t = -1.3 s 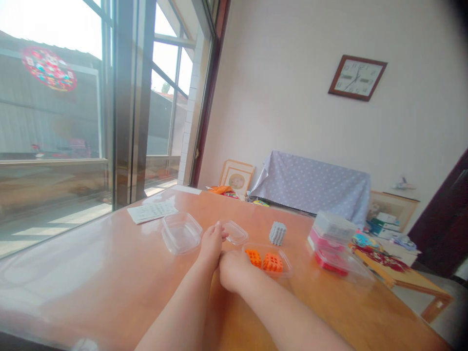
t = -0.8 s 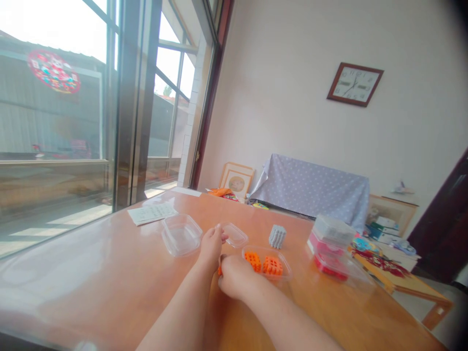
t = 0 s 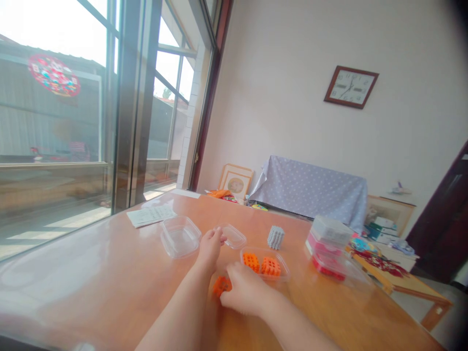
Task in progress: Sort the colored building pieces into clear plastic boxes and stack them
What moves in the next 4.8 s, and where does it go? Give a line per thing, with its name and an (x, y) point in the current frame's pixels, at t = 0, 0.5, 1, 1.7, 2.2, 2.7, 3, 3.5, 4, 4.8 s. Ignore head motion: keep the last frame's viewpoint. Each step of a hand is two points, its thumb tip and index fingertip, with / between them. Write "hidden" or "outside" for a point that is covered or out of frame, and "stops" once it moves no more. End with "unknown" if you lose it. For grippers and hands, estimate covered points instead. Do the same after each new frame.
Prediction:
orange building piece: (222, 286) (271, 255) (273, 263) stops
left hand: (223, 228)/(224, 236) (235, 234)/(232, 242) (254, 248)/(253, 257) (264, 255)/(259, 265) (262, 251)/(256, 264) (261, 249)/(257, 263) (260, 249)/(258, 262) (237, 234)/(239, 239) (238, 254)/(241, 250) (240, 256)/(242, 250)
right hand: (228, 296)/(229, 285) (277, 264)/(269, 253) (282, 258)/(277, 251) (284, 251)/(278, 254) (284, 255)/(280, 257) (274, 268)/(265, 267) (281, 257)/(273, 252) (288, 251)/(280, 255) (294, 248)/(285, 258) (295, 246)/(287, 258)

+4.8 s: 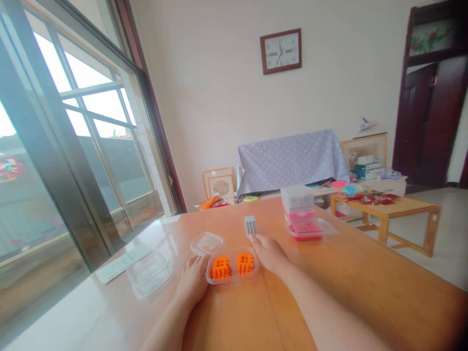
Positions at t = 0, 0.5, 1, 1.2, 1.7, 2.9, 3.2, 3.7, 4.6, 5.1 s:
clear plastic lid: (207, 244) (207, 244) (207, 244) (206, 245) (197, 237) (228, 240) (232, 260) stops
left hand: (210, 268)/(214, 259) (205, 263)/(206, 255) (207, 262)/(210, 258) (209, 259)/(209, 262) (196, 238)/(197, 242) (240, 281)/(247, 268) (195, 256)/(195, 252) (206, 256)/(207, 261) (214, 258)/(212, 269) (212, 260)/(212, 267)
right hand: (252, 236)/(253, 249) (254, 234)/(257, 249) (254, 234)/(254, 247) (255, 234)/(254, 247) (255, 234)/(255, 245) (253, 248)/(251, 241) (253, 253)/(251, 247) (251, 254)/(251, 249) (251, 251)/(254, 258) (252, 252)/(254, 258)

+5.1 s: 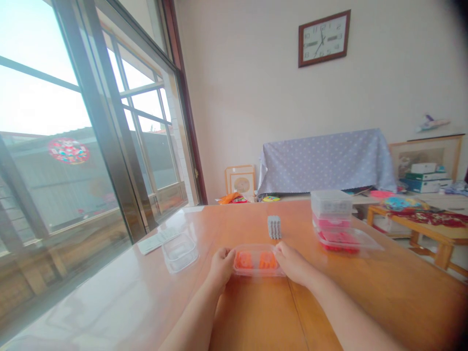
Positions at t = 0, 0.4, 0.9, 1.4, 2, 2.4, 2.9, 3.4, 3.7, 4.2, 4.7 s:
clear plastic box with orange pieces: (257, 265) (257, 265) (257, 265) (257, 265) (256, 264) (247, 264) (258, 261) (307, 230) (335, 229) stops
clear plastic lid: (256, 257) (257, 258) (258, 257) (259, 258) (260, 256) (252, 256) (261, 254) (309, 224) (335, 221) stops
left hand: (236, 251)/(236, 258) (236, 251)/(236, 255) (236, 250)/(239, 247) (234, 252)/(238, 248) (233, 251)/(238, 248) (226, 247)/(232, 251) (227, 246)/(232, 252) (234, 247)/(236, 251) stops
right hand: (276, 250)/(277, 257) (275, 250)/(273, 250) (274, 250)/(269, 242) (274, 251)/(269, 245) (274, 252)/(270, 245) (255, 269)/(253, 258) (262, 273)/(261, 277) (316, 244)/(311, 243) (345, 232)/(338, 230) (347, 232)/(338, 228) (348, 235)/(340, 227)

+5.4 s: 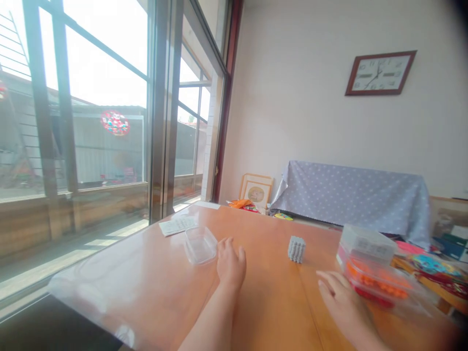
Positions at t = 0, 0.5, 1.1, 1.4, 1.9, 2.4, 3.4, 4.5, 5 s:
clear plastic box: (200, 245) (200, 245) (200, 245) (198, 242) (202, 247) (229, 244) (266, 265) (258, 267) (269, 272)
clear plastic lid: (200, 254) (200, 254) (200, 254) (205, 254) (214, 254) (224, 254) (219, 260) (211, 252) (208, 248)
left hand: (239, 249)/(234, 240) (241, 251)/(237, 243) (240, 248)/(236, 242) (210, 250)/(211, 240) (210, 259)/(211, 257) (244, 254)/(243, 251) (248, 271)/(250, 267) unknown
right hand: (323, 284)/(317, 274) (290, 279)/(286, 284) (293, 280)/(295, 292) (291, 280)/(293, 291) (292, 281)/(293, 291) (292, 280)/(294, 291) (297, 277)/(290, 266) (283, 288)/(274, 272) (290, 274)/(289, 285)

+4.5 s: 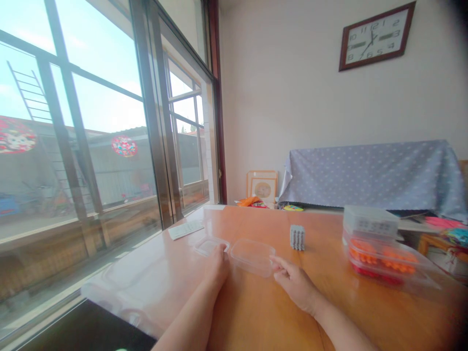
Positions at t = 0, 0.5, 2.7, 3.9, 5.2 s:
clear plastic box: (253, 257) (262, 261) (304, 258) (293, 272) (283, 276)
stack of grey building pieces: (297, 238) (297, 238) (297, 234) (250, 261) (247, 265)
right hand: (278, 274)/(269, 261) (283, 261)/(284, 271) (330, 238)/(334, 254) (312, 260)/(307, 259) (306, 265)/(302, 268)

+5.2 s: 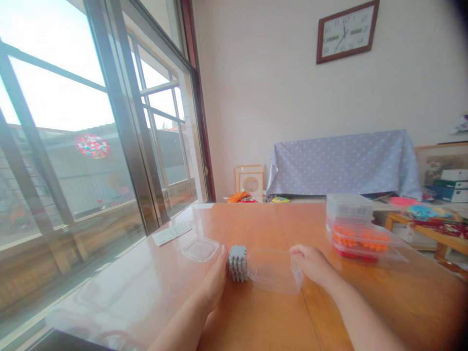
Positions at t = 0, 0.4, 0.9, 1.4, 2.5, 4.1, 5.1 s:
grey building piece: hidden hidden hidden hidden (233, 255) (254, 282) (254, 281)
grey building piece: hidden hidden hidden hidden hidden (235, 255) (247, 253)
right hand: (295, 257)/(292, 260) (294, 259)/(288, 259) (294, 253)/(293, 260) (295, 248)/(291, 248) (238, 259)/(231, 245) (258, 270)/(260, 277) (249, 261)/(245, 249)

